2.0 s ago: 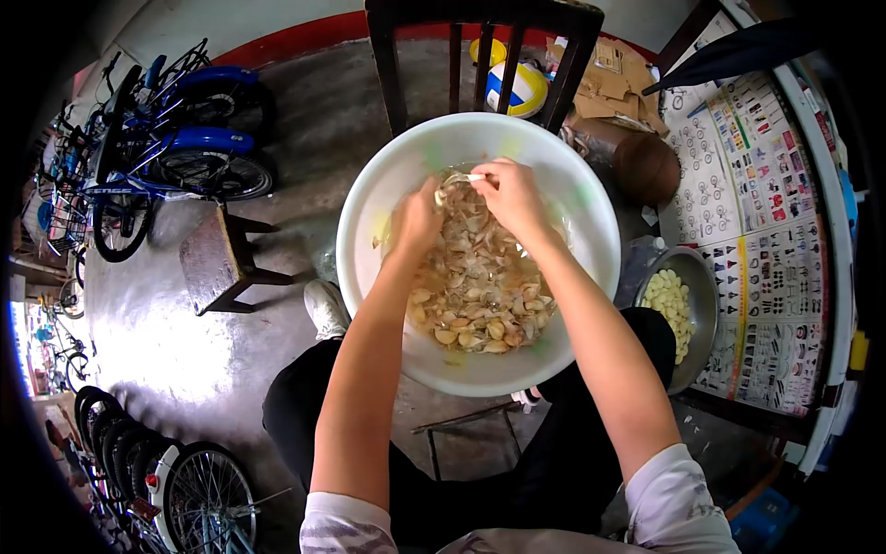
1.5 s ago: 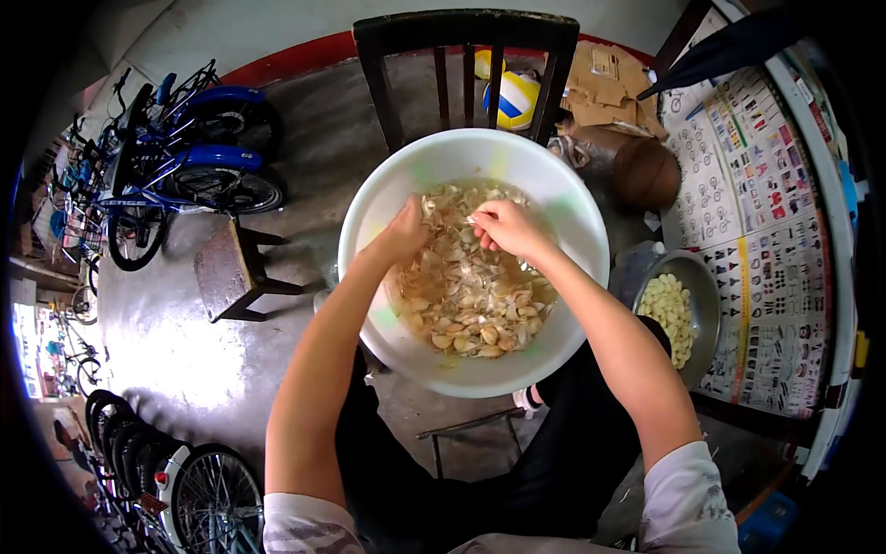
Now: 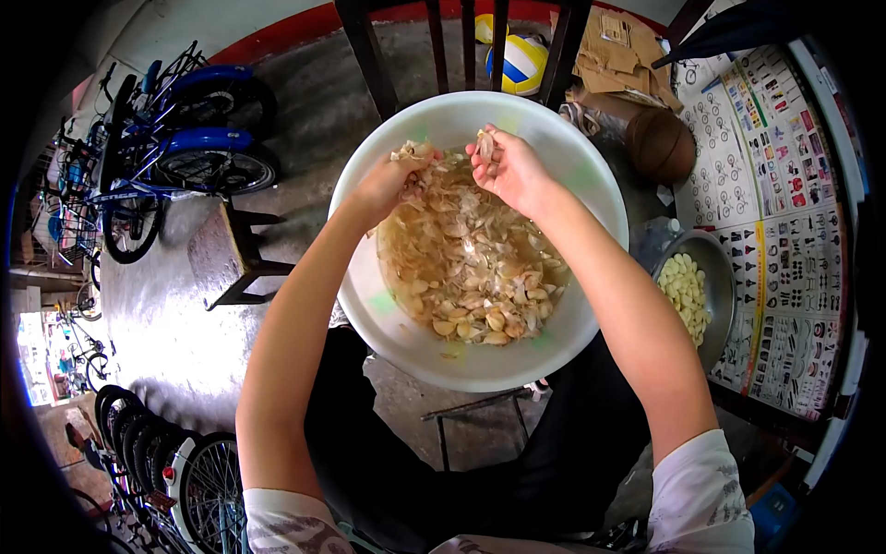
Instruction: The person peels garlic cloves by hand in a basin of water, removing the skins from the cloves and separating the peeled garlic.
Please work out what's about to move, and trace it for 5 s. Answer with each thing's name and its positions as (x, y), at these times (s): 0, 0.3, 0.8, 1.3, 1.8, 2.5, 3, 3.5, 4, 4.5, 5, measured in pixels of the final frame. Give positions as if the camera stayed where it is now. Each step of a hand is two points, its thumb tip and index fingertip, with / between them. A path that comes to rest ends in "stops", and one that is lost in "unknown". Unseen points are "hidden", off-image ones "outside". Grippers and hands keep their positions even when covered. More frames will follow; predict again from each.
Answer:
small garlic clove: (486, 143) (475, 150) (465, 153) (457, 151) (450, 149) (438, 159) (442, 162) (443, 167) (442, 155) (441, 150) (436, 173)
left hand: (429, 156)/(442, 152) (424, 189)/(441, 151) (450, 153)/(456, 136) (429, 146)/(434, 138) (438, 154)/(444, 151) (444, 165)/(441, 155) (435, 174)/(439, 165) (416, 184)/(429, 171) (439, 168)/(444, 155) (439, 151)/(444, 143) (441, 175)/(440, 178)
right hand: (485, 126)/(478, 136) (476, 131)/(468, 144) (471, 138)/(462, 145) (473, 175)/(461, 170) (470, 147)/(467, 148) (453, 167)/(456, 165) (454, 162)/(452, 169) (451, 172)/(457, 169) (455, 156)/(456, 158) (452, 157)/(453, 139) (451, 172)/(451, 163)

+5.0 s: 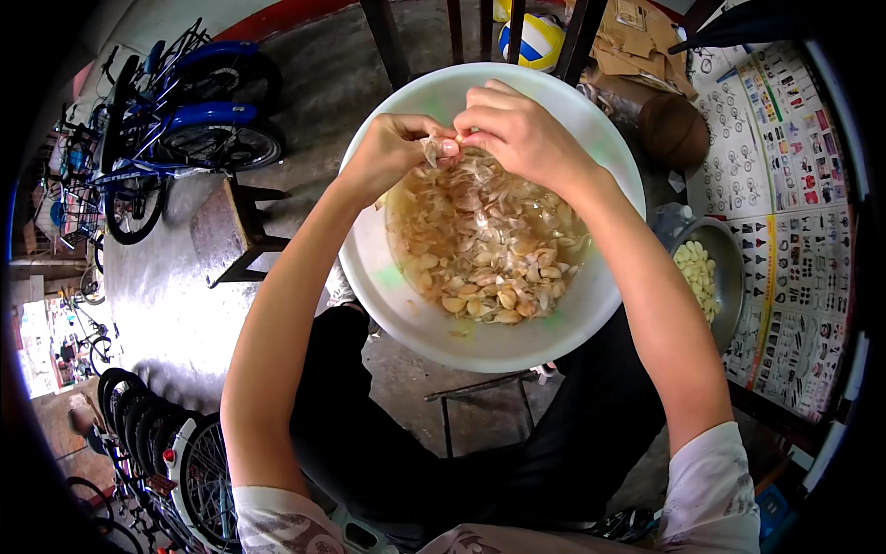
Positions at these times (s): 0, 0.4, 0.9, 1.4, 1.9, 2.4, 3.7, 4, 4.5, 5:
small garlic clove: (451, 141) (448, 146) (452, 130) (453, 139) (441, 111) (451, 123) (453, 127) hidden hidden hidden
left hand: (456, 144)/(455, 148) (449, 148)/(451, 151) (453, 135)/(459, 133) (456, 147)/(459, 145) (437, 109)/(450, 106) (459, 135)/(453, 123) (435, 137)/(446, 117) (443, 141)/(450, 129) (435, 147)/(449, 136) (428, 152)/(439, 145)

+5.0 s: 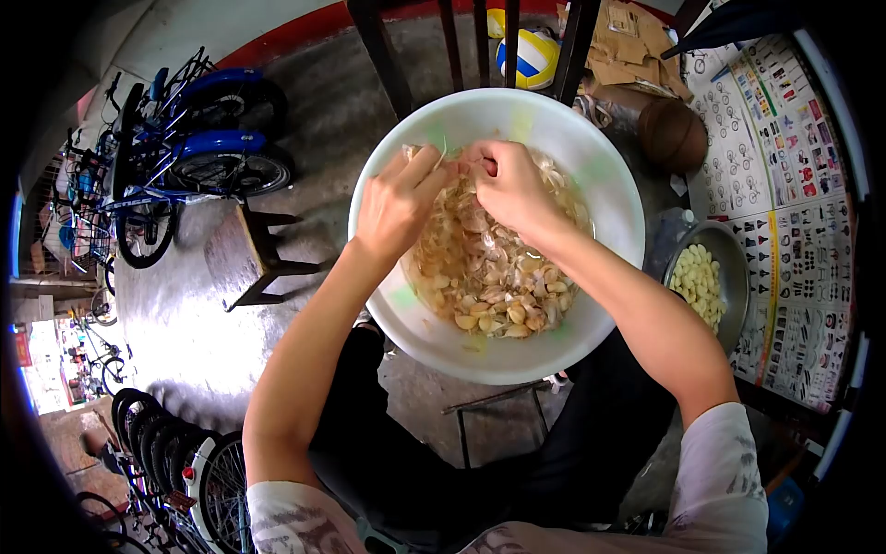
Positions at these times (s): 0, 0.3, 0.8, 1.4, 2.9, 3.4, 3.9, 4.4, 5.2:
small garlic clove: hidden (454, 147) (461, 153) (438, 149) (432, 141) (429, 154) (464, 159) (458, 156) (448, 151)
left hand: (435, 181)/(445, 174) (440, 157)/(450, 135) (459, 160)/(463, 147) (420, 143)/(430, 134) (419, 141)/(428, 128) (437, 169)/(440, 150) (439, 181)/(447, 161) (449, 171)/(447, 158) (443, 163)/(440, 151)
right hand: (473, 166)/(463, 171) (464, 150)/(453, 155) (476, 158)/(470, 172) (478, 174)/(480, 161) (483, 189)/(481, 183) (485, 174)/(470, 175) (477, 153)/(454, 147) (496, 199)/(501, 193) (458, 155)/(446, 149)

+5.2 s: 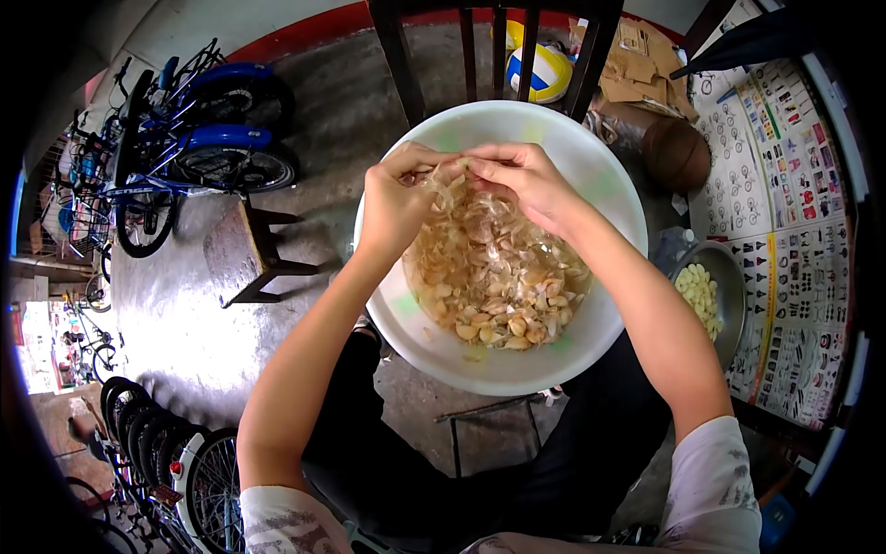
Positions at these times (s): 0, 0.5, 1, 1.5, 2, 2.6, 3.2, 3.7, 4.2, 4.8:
small garlic clove: (461, 161) (468, 146) (463, 165) (467, 160) (466, 169) (472, 174) (473, 175) (474, 170) (482, 163) (476, 173)
left hand: (455, 172)/(453, 160) (458, 161)/(465, 150) (460, 179)/(462, 164) (444, 179)/(462, 156) (438, 187)/(459, 163) (438, 188)/(464, 167) (448, 194)/(472, 175) (446, 191)/(468, 166) (469, 172)/(477, 157) (470, 197)/(470, 164)
right hand: (471, 165)/(458, 159) (481, 155)/(474, 147) (479, 169)/(475, 158) (491, 165)/(480, 157) (483, 171)/(471, 163) (484, 186)/(480, 169) (492, 177)/(487, 165) (492, 171)/(485, 154) (499, 166)/(494, 150) (493, 190)/(490, 179)

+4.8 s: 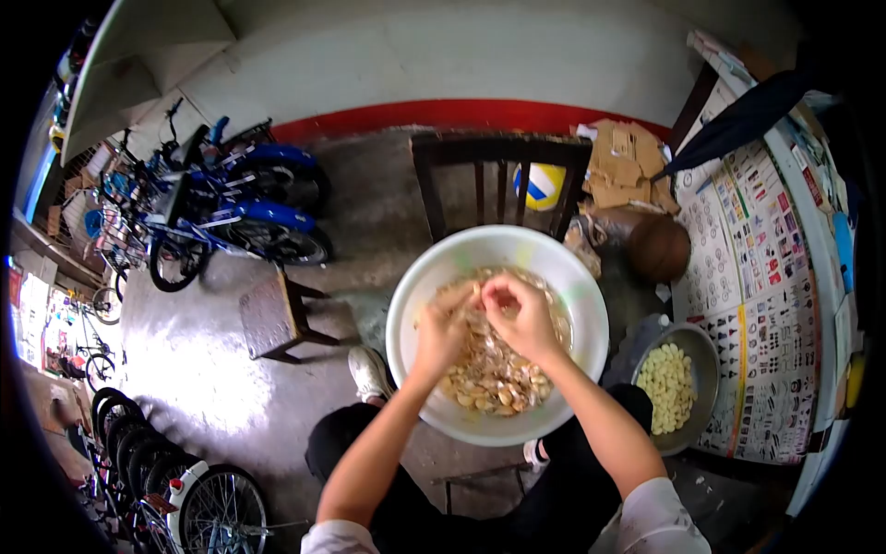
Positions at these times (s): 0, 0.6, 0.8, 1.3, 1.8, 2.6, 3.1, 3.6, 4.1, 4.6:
small garlic clove: (478, 288) (475, 305) (479, 302) (473, 305) (472, 307) (467, 304) (460, 302) (470, 312) (475, 328) (462, 301)
left hand: (473, 303)/(475, 281) (466, 326)/(472, 301) (468, 319)/(474, 296) (469, 319)/(469, 304) (468, 318)/(468, 305) (460, 308)/(462, 298) (455, 301)/(456, 297) (465, 313)/(465, 300) (463, 323)/(462, 307) (454, 302)/(457, 294)
right hand: (488, 300)/(486, 293) (487, 311)/(484, 304) (491, 308)/(489, 302) (482, 309)/(483, 299) (479, 309)/(483, 310) (477, 314)/(483, 310) (472, 315)/(471, 290) (480, 313)/(471, 284) (486, 322)/(476, 318) (481, 320)/(485, 309)

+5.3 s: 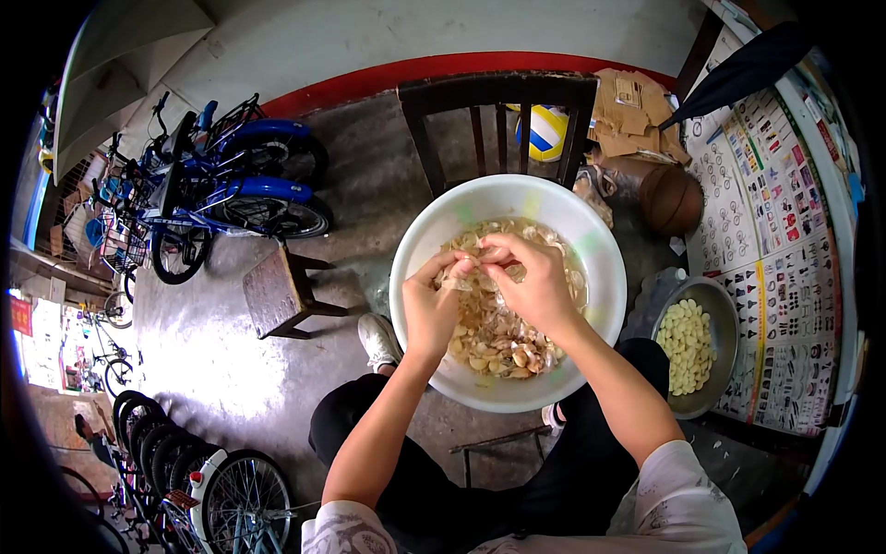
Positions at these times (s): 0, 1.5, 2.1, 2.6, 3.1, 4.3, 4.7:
small garlic clove: (472, 258) hidden hidden hidden (471, 277) (462, 265) (458, 267)
left hand: (466, 261)/(467, 260) (453, 255)/(465, 261) (449, 235)/(456, 241) (461, 240)/(477, 241) (458, 240)/(483, 249) (436, 237)/(475, 232) (434, 239)/(470, 236)
right hand: (486, 265)/(484, 245) (515, 235)/(510, 230) (508, 259)/(501, 249) (477, 262)/(473, 244) (486, 260)/(483, 251) (515, 220)/(512, 218) (517, 230)/(520, 235)

